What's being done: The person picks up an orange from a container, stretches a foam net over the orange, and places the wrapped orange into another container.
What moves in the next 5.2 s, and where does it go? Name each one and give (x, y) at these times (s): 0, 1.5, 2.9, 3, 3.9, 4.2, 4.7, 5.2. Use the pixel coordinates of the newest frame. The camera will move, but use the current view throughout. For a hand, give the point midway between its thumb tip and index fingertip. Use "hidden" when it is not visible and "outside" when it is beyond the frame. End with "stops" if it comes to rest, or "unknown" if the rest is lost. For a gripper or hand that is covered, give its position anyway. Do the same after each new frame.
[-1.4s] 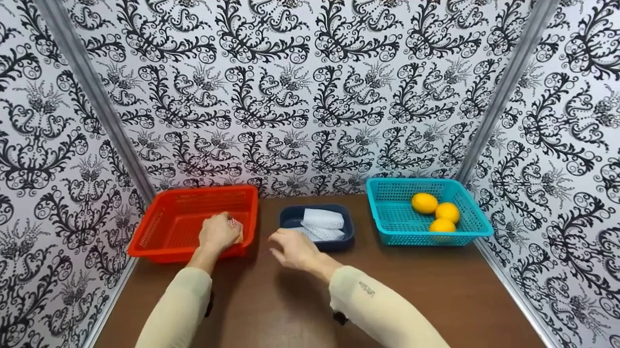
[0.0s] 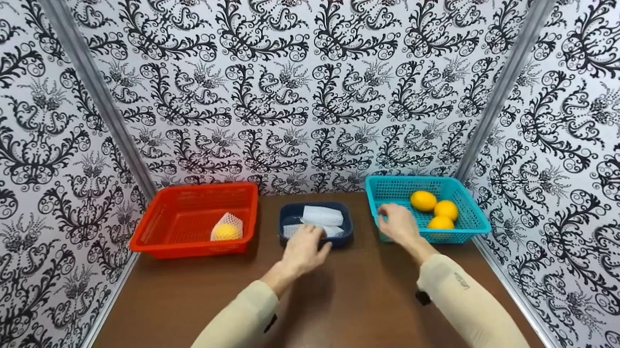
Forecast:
orange: (441, 224) (441, 224) (434, 216) (434, 215) (412, 196) (399, 200) (358, 222) (332, 255)
left hand: (329, 243) (390, 233) (385, 231) (385, 231) (375, 237) (366, 230) (347, 227) (330, 257)
right hand: (380, 218) (442, 225) (433, 226) (434, 225) (413, 198) (398, 202) (357, 224) (332, 257)

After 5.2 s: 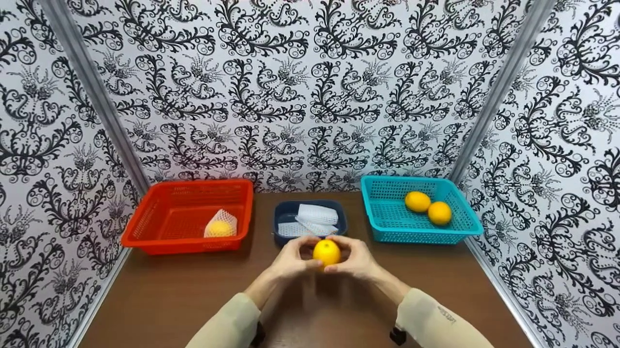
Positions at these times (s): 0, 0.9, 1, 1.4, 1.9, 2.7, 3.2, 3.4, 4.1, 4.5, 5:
orange: (326, 253) (317, 276) stops
left hand: (325, 255) (315, 280) (315, 281) (315, 281) (310, 261) (307, 223) (309, 219) (310, 219) (313, 218) (313, 218) (306, 211)
right hand: (326, 256) (316, 279) stops

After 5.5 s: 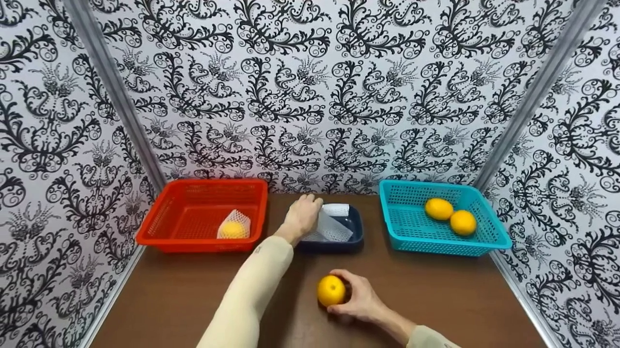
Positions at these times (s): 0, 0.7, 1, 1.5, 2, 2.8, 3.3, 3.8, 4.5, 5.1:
white foam net: (332, 210) (334, 215) (334, 223) (332, 241) (326, 255) (327, 261) (350, 261) (334, 266) (332, 287) (334, 292)
left hand: (317, 213) (320, 211) (321, 218) (319, 232) (318, 243) (327, 249) (333, 253) (325, 253) (325, 276) (319, 281)
right hand: (330, 295) (336, 279) (346, 260) (348, 246) (340, 253) (344, 246) unknown

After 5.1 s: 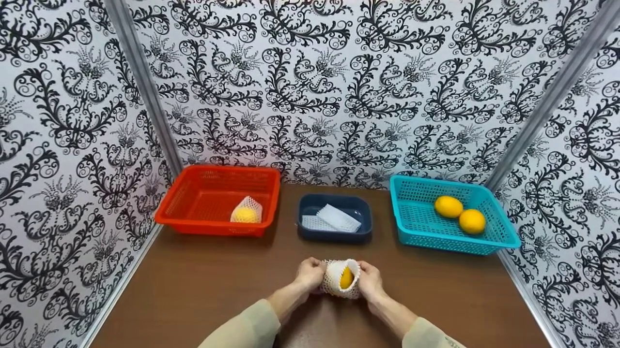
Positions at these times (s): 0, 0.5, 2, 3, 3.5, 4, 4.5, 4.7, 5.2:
orange: (341, 279) (341, 278) (333, 264) (337, 258) (339, 258) (334, 257) (328, 257) (325, 254) (306, 243)
white foam net: (341, 278) (341, 277) (334, 266) (337, 259) (339, 258) (334, 258) (329, 257) (325, 255) (307, 244)
left hand: (327, 269) (328, 269) (330, 269) (331, 267) (340, 258) (338, 259) (330, 258) (326, 255) (310, 246)
right hand: (351, 269) (351, 268) (347, 258) (340, 261) (345, 258) (340, 260) (335, 260) (335, 260) (329, 269)

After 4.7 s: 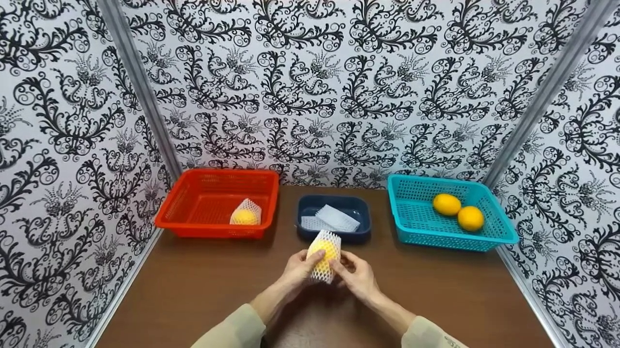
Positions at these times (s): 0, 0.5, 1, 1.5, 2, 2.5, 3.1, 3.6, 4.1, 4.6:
orange: (324, 254) (305, 244) (275, 225) (242, 205) (215, 195) (214, 204) (218, 215) stops
white foam net: (325, 255) (306, 245) (277, 225) (245, 203) (218, 193) (217, 201) (222, 211) (223, 211) (216, 215) (216, 215)
left hand: (325, 255) (309, 246) (276, 224) (246, 208) (218, 199) (215, 208) (218, 218) (218, 218) (226, 210) (249, 205)
right hand: (334, 260) (329, 268) (317, 273) (302, 264) (285, 252) (271, 239) (264, 233) (267, 234) (267, 239) (281, 238)

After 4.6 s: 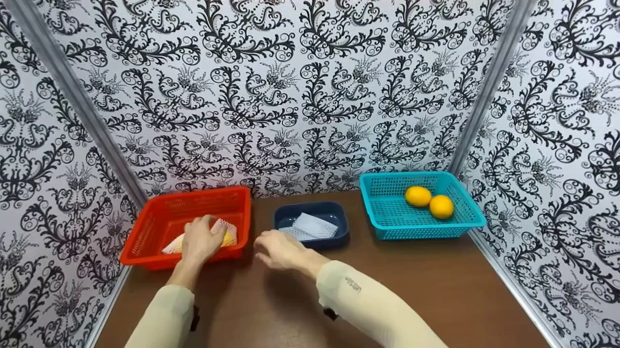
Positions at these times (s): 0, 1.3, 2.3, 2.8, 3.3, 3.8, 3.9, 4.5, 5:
left hand: (222, 226) (289, 249) (351, 246) (372, 234) (388, 228) stops
right hand: (259, 255) (353, 219) (408, 211) (426, 210) (448, 213) (448, 211) (447, 210) (441, 202) (443, 206)

